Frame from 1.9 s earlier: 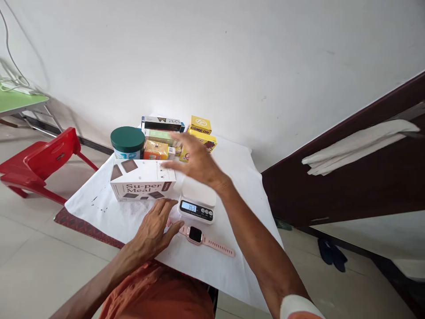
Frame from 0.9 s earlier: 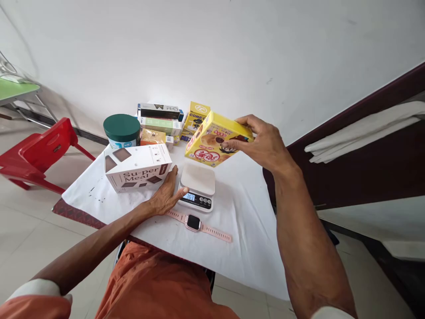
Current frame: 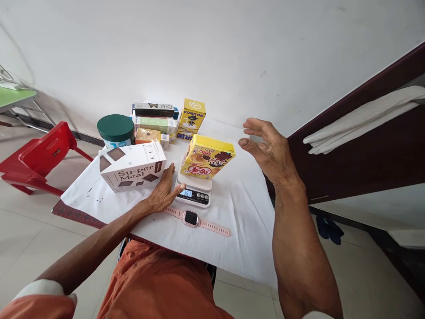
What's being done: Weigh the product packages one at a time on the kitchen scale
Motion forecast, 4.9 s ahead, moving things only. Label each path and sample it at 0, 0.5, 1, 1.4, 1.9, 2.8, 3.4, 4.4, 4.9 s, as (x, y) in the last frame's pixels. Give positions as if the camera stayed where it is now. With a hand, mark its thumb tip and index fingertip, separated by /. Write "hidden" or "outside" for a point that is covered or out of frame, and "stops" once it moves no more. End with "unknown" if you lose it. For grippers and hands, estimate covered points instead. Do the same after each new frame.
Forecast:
flat yellow chocolate snack box: (208, 158) (209, 154) (240, 123) (245, 125) stops
tall yellow COME ON box: (191, 118) (191, 118) (191, 118) (191, 118) (189, 117) (221, 121) (211, 155) (212, 156) (235, 132)
right hand: (237, 141)/(242, 121) (214, 158)/(221, 146) (237, 130)/(248, 125) (236, 135)/(254, 133) (182, 122)/(190, 99) (219, 131)/(233, 106) (210, 163)/(214, 133) (211, 173)/(222, 145) (225, 141)/(236, 135)

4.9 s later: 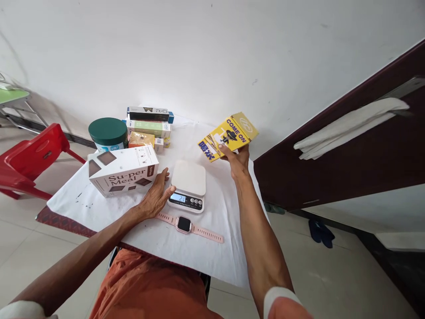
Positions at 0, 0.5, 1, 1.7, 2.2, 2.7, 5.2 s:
tall yellow COME ON box: (228, 137) (223, 133) (220, 130) stops
white Super Meal box: (124, 171) (124, 171) (121, 174) (178, 126) (200, 168) (203, 170) (236, 152)
left hand: (174, 186)/(168, 168) (174, 187)/(169, 169) (172, 189)/(175, 175) (168, 183)/(168, 172) (170, 184)/(169, 168) (170, 188)/(170, 169) (171, 186)/(167, 171)

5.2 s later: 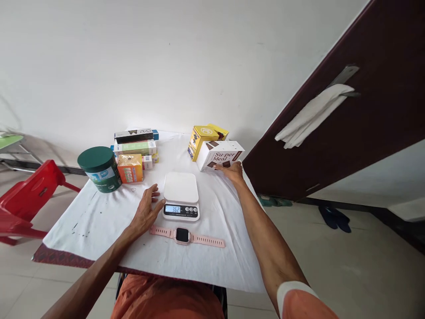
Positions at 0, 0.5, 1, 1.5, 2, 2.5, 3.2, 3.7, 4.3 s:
white Super Meal box: (220, 156) (227, 145) stops
green lidded tub: (100, 169) (100, 169) (99, 171) (122, 153) (186, 170) (183, 175) (186, 173) (205, 164) (225, 161)
left hand: (163, 199)/(158, 185) (164, 203)/(159, 187) (161, 202)/(162, 192) (160, 199)/(157, 186) (158, 199)/(156, 184) (158, 198)/(156, 184) (187, 191)/(169, 158) (213, 179)/(200, 153) (230, 172)/(218, 155)
right hand: (213, 167)/(227, 160) (206, 158)/(224, 147) (81, 183)/(99, 147) (109, 159)/(127, 120) (176, 175)/(187, 146) (176, 185)/(186, 149) (216, 182)/(215, 193) (231, 178)/(226, 189) (223, 183)/(227, 171)

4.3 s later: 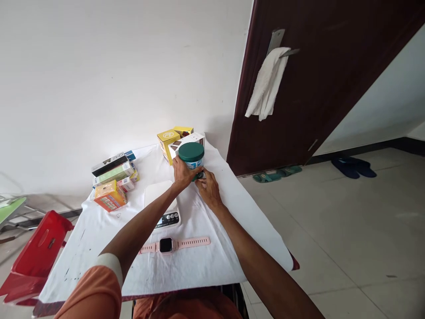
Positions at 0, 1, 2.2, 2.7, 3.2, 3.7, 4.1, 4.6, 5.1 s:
green lidded tub: (192, 160) (189, 154) (185, 152) stops
small orange package: (110, 196) (110, 196) (113, 197) (112, 189) (155, 187) (152, 187) (152, 187) (151, 187) (158, 162)
left hand: (201, 169)/(184, 157) (198, 164)/(182, 156) (114, 201)/(109, 187) (115, 192)/(107, 181) (157, 189)/(154, 177) (134, 173)/(131, 167) (136, 179)/(133, 173) (153, 192)/(146, 172) (158, 162)/(149, 156)
right hand: (197, 181)/(198, 168) (190, 185)/(192, 171) (191, 188)/(193, 182) (192, 186)/(191, 182) (193, 185)/(192, 182) (189, 185)/(188, 185) (182, 212)/(187, 216) (183, 223)/(189, 226) (186, 223)/(190, 225)

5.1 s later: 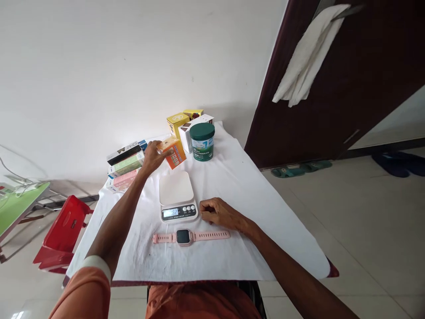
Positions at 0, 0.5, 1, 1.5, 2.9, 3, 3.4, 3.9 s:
small orange package: (173, 152) (181, 148) stops
light green toothpaste box: (127, 163) (127, 163) (127, 167) (128, 165) (169, 183) (169, 183) (174, 180) (215, 160)
left hand: (172, 152)/(163, 146) (183, 152)/(173, 140) (131, 173)/(124, 166) (127, 171)/(124, 165) (153, 175)/(142, 156) (152, 174)/(140, 154) (168, 185)/(168, 178) (206, 163)/(208, 156)
right hand: (204, 217)/(208, 220) (202, 217)/(207, 219) (197, 214)/(204, 218) (196, 212)/(203, 217) (198, 213)/(203, 217) stops

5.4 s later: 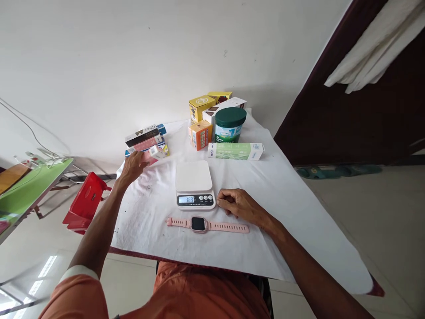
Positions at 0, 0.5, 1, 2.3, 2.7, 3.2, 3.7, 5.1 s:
pink toothpaste box: (146, 159) (197, 167) (195, 170) (238, 138) (233, 140) stops
black and silver R&O toothpaste box: (142, 136) (142, 136) (142, 136) (142, 136) (142, 136) (145, 132) (148, 121) (200, 169)
left hand: (148, 162)/(147, 156) (197, 172)/(196, 168) (192, 165)/(187, 141) (229, 141)/(231, 130) (190, 146)/(189, 133) (150, 138)/(142, 132) (148, 131)/(143, 125) (192, 175)/(191, 160)

